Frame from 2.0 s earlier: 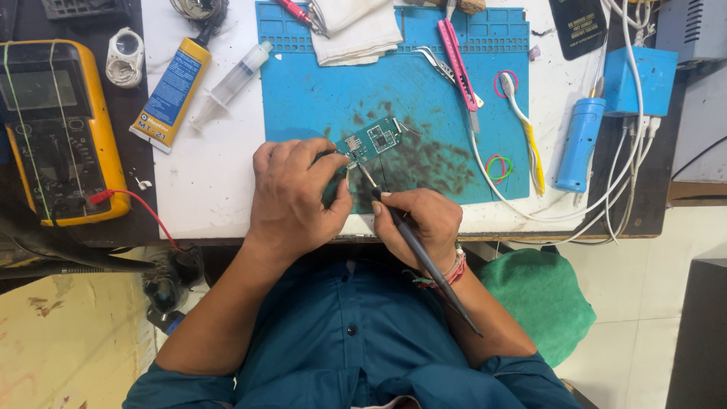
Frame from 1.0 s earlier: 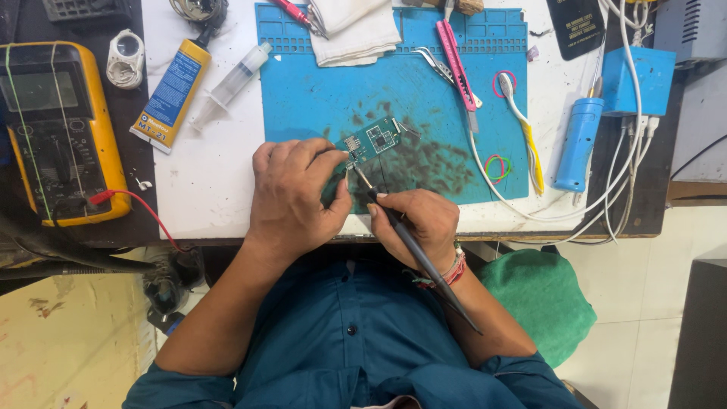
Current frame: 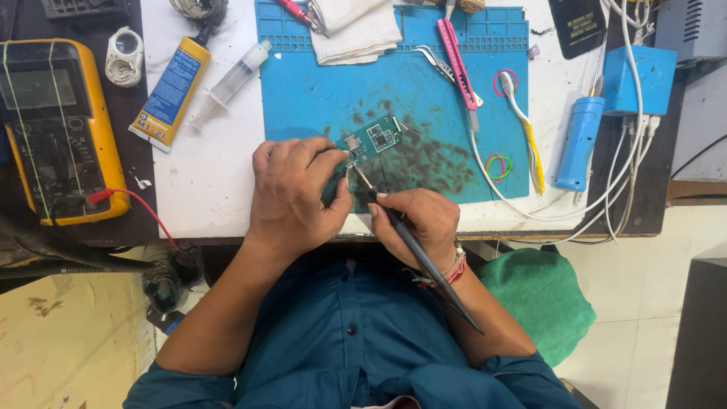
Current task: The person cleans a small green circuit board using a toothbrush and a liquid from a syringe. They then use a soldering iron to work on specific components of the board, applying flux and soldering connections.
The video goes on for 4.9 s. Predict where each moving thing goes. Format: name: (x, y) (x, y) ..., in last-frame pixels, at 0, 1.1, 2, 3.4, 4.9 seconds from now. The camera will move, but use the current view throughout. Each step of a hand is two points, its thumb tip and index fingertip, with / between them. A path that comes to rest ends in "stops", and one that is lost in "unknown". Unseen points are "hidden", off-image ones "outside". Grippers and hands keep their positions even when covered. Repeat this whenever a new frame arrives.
black soldering iron: (403, 231) (390, 192) (482, 107) (450, 143) (449, 144)
clear plastic syringe: (234, 78) (234, 78) (268, 103) (330, 161) (329, 162)
pink utility knife: (457, 65) (457, 65) (458, 60) (472, 118) (470, 120)
left hand: (345, 185)/(343, 156) (347, 200)/(346, 170) (276, 108)/(267, 84) (330, 166)/(338, 150) (331, 166)/(339, 150)
right hand: (374, 206)/(383, 198) (361, 183)/(376, 143) (473, 90)/(486, 73) (431, 129)/(443, 107) (429, 130)/(442, 109)

